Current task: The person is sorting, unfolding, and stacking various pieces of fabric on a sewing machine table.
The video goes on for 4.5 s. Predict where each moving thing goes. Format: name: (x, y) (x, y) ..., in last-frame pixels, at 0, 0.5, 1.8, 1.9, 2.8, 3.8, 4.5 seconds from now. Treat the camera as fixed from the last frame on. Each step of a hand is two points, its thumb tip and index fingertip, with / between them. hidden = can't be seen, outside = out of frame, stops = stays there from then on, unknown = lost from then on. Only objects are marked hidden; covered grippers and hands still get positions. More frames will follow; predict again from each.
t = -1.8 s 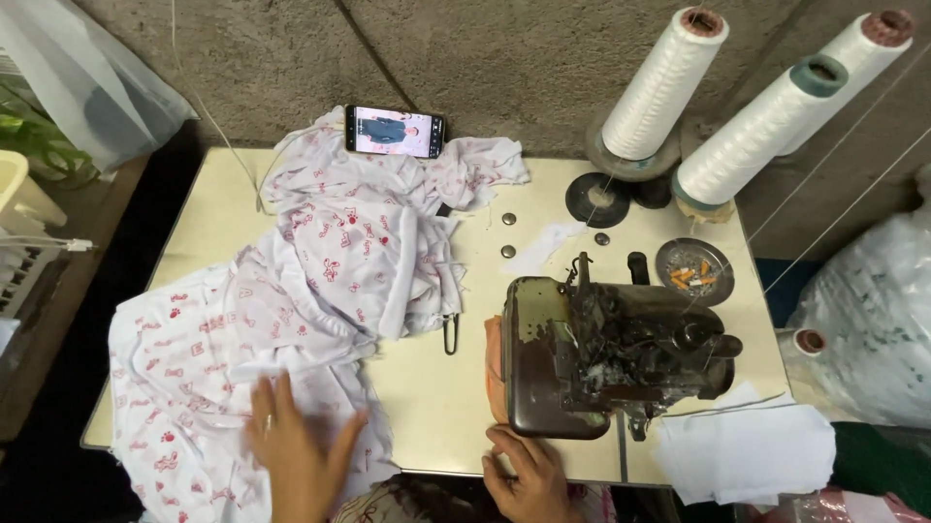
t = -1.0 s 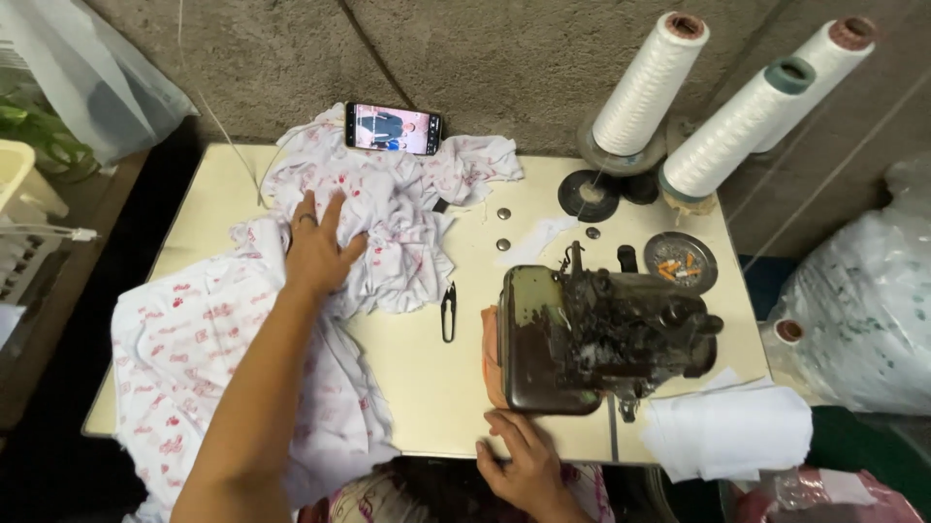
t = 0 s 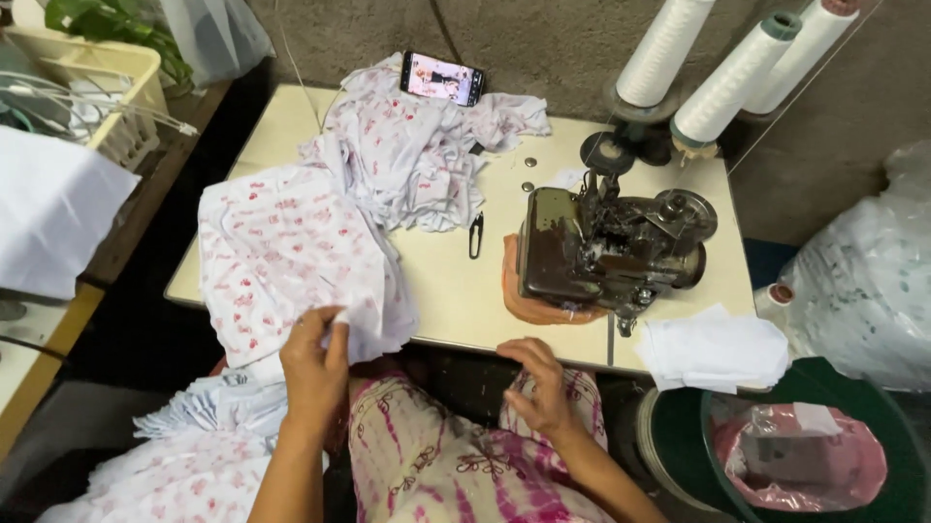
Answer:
white fabric panel with red print: (313, 276) (320, 275) (412, 394) (413, 385) (506, 419) (504, 420) (483, 292)
left hand: (341, 321)/(343, 313) (376, 320)/(379, 318) (328, 382)/(338, 352) (308, 386)/(314, 357) (488, 401)/(503, 398) (463, 391)/(485, 382) (559, 163)/(553, 161)
right hand: (503, 393)/(497, 352) (412, 309)/(398, 314) (487, 364)/(476, 353) (496, 355)/(483, 345) (506, 387)/(501, 371) (532, 388)/(527, 383) (596, 419)/(585, 412)

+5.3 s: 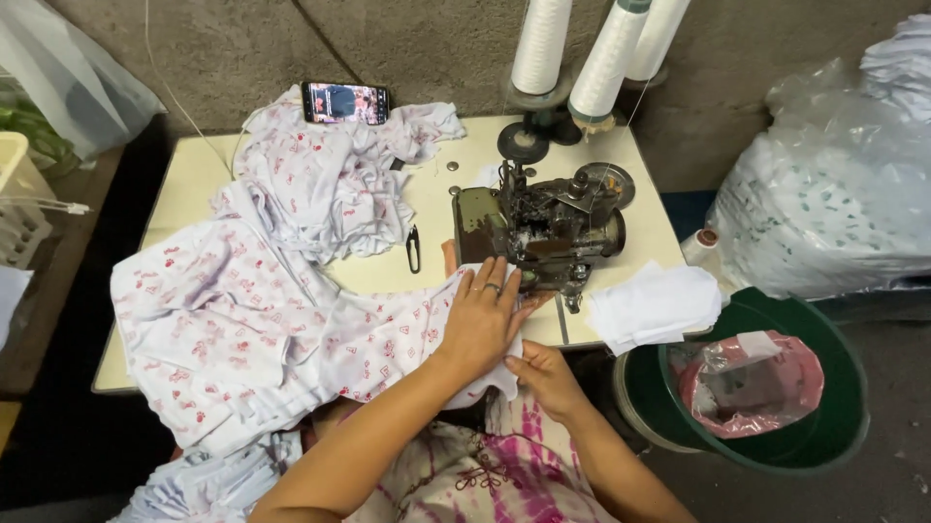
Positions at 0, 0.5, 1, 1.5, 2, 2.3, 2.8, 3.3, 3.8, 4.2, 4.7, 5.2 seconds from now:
small plain white fabric piece: (655, 305) (655, 305) (647, 298) (650, 298) (656, 309) (798, 285) (589, 307) (456, 348) (419, 309) (454, 283) (501, 314) (518, 325)
left hand: (532, 307)/(519, 270) (544, 318)/(544, 288) (610, 310)/(616, 302) (631, 310)/(620, 297) (612, 310)/(629, 310) (612, 325)/(624, 314) (607, 321)/(610, 335) (448, 333)/(455, 332) (377, 315)/(380, 324) (400, 247)/(406, 257) (481, 269)/(480, 257) (492, 257)/(485, 255)
right hand: (506, 361)/(497, 356) (617, 314)/(625, 308) (632, 310)/(632, 310) (643, 316)/(642, 314) (681, 297)/(681, 289) (855, 284)/(862, 267) (598, 330)/(600, 305) (482, 386)/(489, 391) (472, 331)/(490, 344) (505, 325)/(487, 327) (519, 392)/(520, 389) (546, 390)/(547, 403)

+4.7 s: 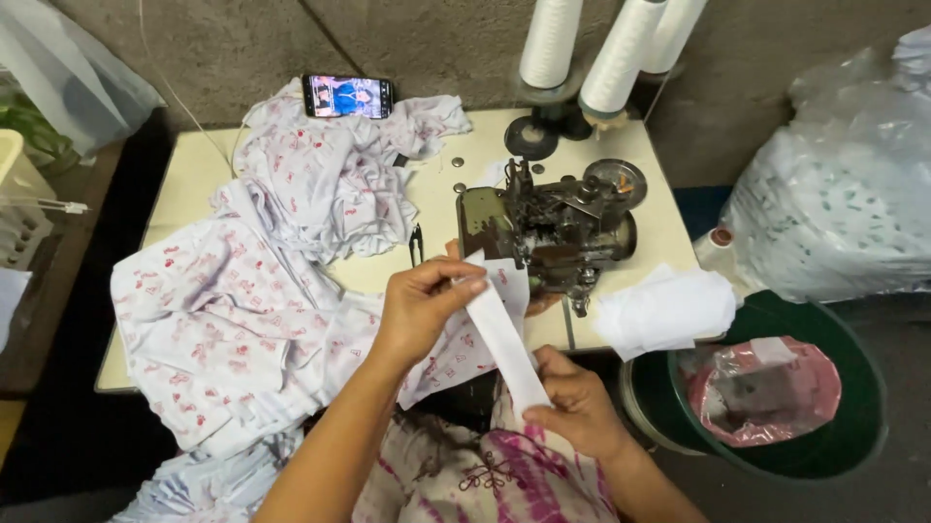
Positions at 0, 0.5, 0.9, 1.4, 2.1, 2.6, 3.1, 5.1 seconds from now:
white fabric panel with red print: (436, 353) (436, 353) (436, 353) (436, 353) (416, 328) (413, 330) (414, 318) (404, 315)
small plain white fabric piece: (503, 338) (518, 342) (517, 341) (516, 344) (517, 334) (512, 323) (511, 299) (469, 232)
left hand: (483, 285)/(482, 272) (495, 270)/(488, 267) (504, 265)/(501, 252) (508, 272)/(502, 267) (501, 321)/(527, 296) (522, 322)/(528, 300) (525, 320)/(524, 295) (493, 262)/(493, 238)
right hand: (522, 415)/(523, 410) (551, 410)/(552, 422) (531, 402)/(555, 437) (517, 415)/(525, 378) (522, 401)/(520, 365) (546, 314)/(529, 307) (539, 309)/(530, 306) (630, 364)/(612, 361)

